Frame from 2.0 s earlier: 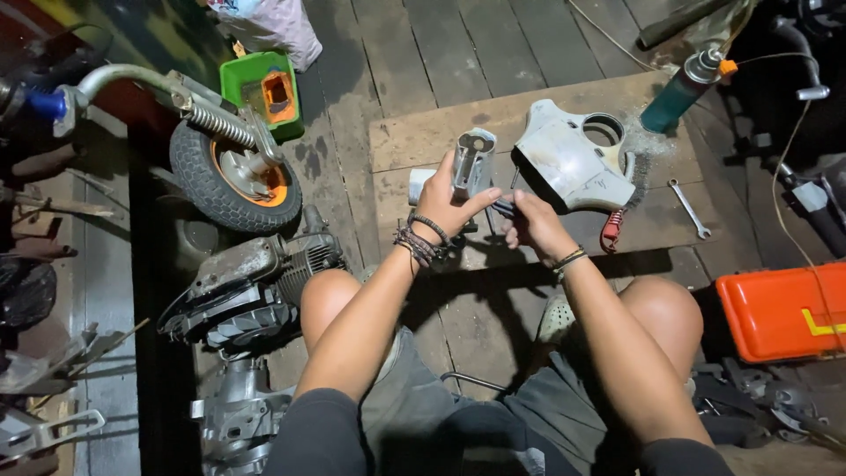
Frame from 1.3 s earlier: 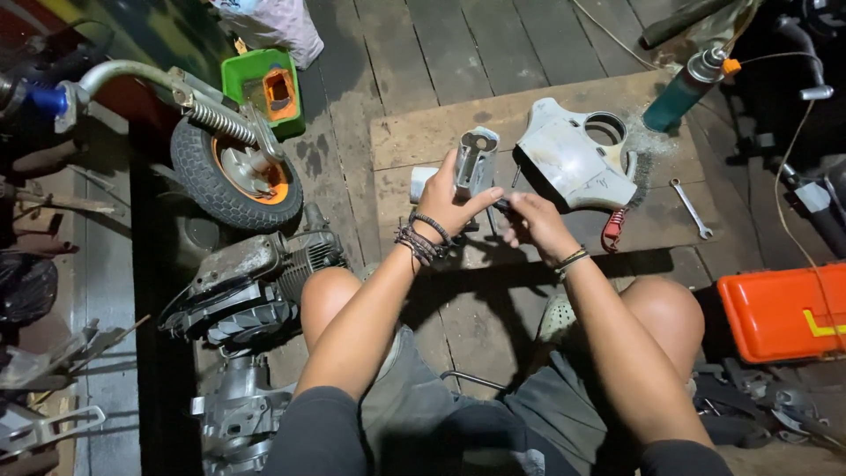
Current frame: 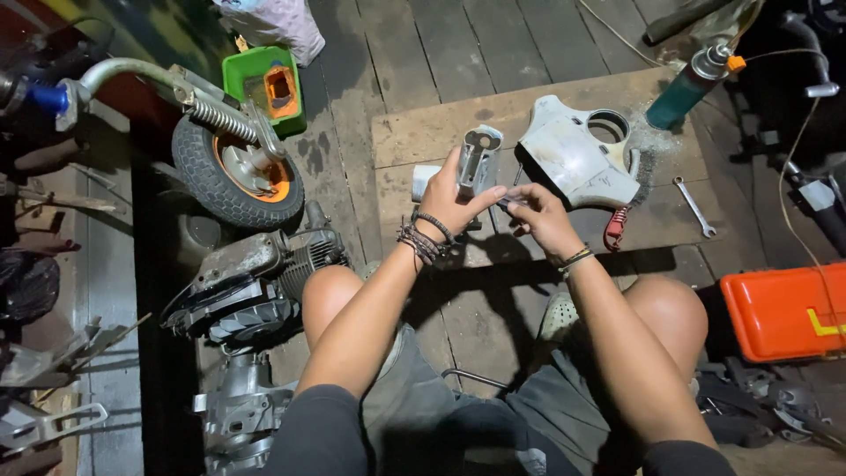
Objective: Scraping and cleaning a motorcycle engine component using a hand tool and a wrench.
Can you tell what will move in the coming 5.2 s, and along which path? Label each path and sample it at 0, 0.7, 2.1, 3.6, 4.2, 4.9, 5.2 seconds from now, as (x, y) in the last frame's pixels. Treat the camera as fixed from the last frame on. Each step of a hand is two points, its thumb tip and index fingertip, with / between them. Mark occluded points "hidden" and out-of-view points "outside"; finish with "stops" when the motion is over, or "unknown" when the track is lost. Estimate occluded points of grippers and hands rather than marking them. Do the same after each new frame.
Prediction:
right hand: (510, 203)/(512, 194) (510, 202)/(512, 194) (510, 200)/(508, 195) (513, 197)/(511, 196) (511, 203)/(512, 207) (519, 194)/(513, 203) (523, 188)/(512, 203)

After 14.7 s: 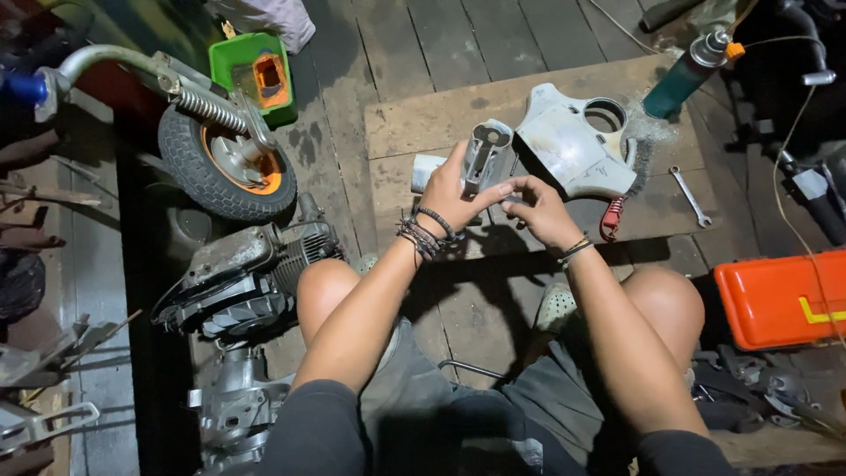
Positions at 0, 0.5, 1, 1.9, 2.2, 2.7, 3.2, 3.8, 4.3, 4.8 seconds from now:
grey metal scooter handlebar housing: (476, 171) (480, 171) (454, 165) (516, 175) (521, 172) (537, 173) (540, 177) (536, 190) (556, 190) (557, 190)
black-handled screwdriver: (512, 197) (514, 202) (540, 208) (615, 150) (605, 133) (549, 129) (525, 133) (452, 133) (467, 193) (470, 192)
left hand: (510, 190)/(486, 147) (514, 192)/(491, 148) (496, 172)/(459, 129) (548, 184)/(524, 123) (556, 182)/(529, 124) (561, 164)/(546, 122) (520, 131)/(530, 129) (451, 140)/(452, 142) (471, 202)/(464, 197) (470, 202)/(463, 198)
right hand: (505, 204)/(507, 187) (513, 198)/(507, 192) (561, 208)/(552, 202) (608, 162)/(597, 145) (607, 157)/(596, 140) (567, 162)/(564, 152) (578, 146)/(587, 111) (564, 154)/(598, 116) (591, 146)/(626, 110) (581, 153)/(617, 113)

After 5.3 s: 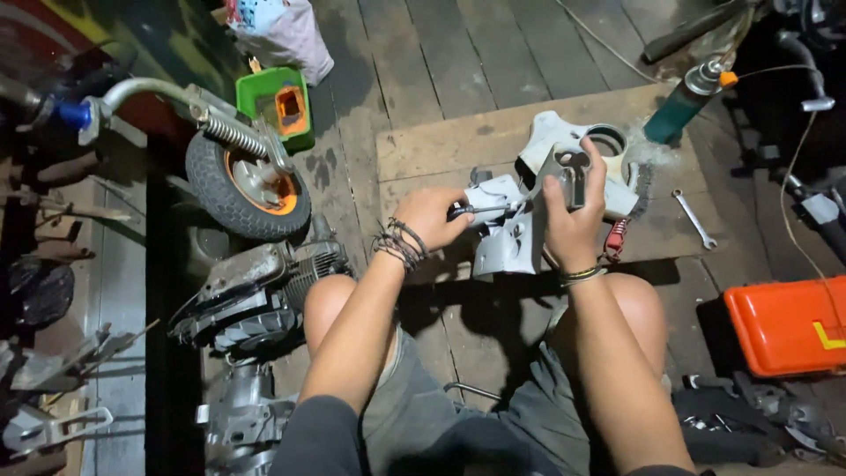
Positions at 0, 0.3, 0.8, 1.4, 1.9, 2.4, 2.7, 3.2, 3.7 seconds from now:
grey metal scooter handlebar housing: (531, 214) (530, 212) (517, 214) stops
left hand: (465, 217)/(462, 206) (472, 213)/(471, 194) (465, 200)/(447, 197) (463, 205)/(451, 187) (455, 194)/(452, 203) (454, 197)/(458, 190) (451, 190)/(450, 209) (452, 190)/(449, 199) (450, 193)/(448, 194)
right hand: (548, 175)/(585, 138) (537, 178)/(575, 138) (524, 185)/(558, 139) (524, 180)/(564, 134) (522, 182)/(560, 133) (505, 193)/(558, 131) (506, 194)/(554, 129) (507, 192)/(555, 129) (508, 188)/(557, 131)

